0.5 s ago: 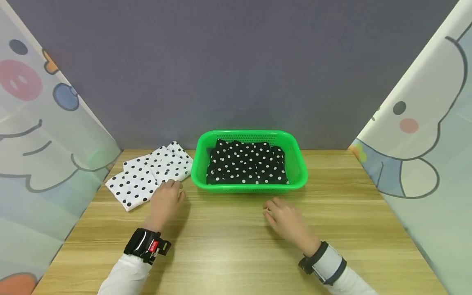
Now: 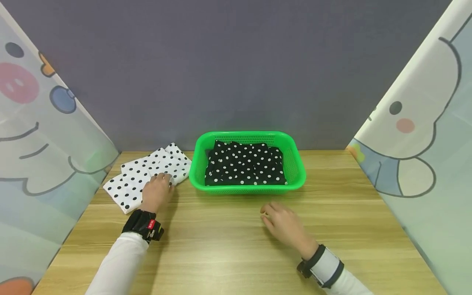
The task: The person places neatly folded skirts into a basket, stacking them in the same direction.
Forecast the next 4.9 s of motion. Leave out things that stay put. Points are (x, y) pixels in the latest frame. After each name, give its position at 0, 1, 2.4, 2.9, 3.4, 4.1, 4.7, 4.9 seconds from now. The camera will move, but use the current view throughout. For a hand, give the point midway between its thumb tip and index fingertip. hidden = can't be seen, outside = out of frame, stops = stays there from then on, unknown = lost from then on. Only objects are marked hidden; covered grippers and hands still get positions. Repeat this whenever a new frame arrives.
folded white polka-dot skirt: (148, 176) (149, 183) (155, 207) (155, 208) (156, 209) (157, 217) (159, 226) (162, 228)
left hand: (165, 183) (161, 194) (166, 210) (165, 216) (149, 213) (150, 227) (151, 236) (153, 238)
right hand: (262, 219) (251, 224) (243, 227) (243, 227) (243, 226) (228, 231) (203, 239) (198, 241)

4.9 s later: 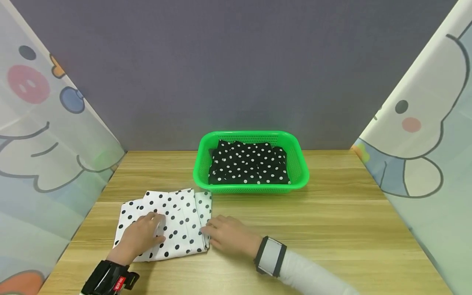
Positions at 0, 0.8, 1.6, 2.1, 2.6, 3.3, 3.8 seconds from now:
folded white polka-dot skirt: (166, 225) (187, 230) (207, 234) (219, 234) (234, 233) (250, 231) (251, 231)
left hand: (158, 235) (179, 236) (195, 239) (208, 242) (223, 243) (239, 242) (237, 240)
right hand: (201, 239) (222, 240) (243, 243) (255, 240) (269, 239) (285, 236) (286, 235)

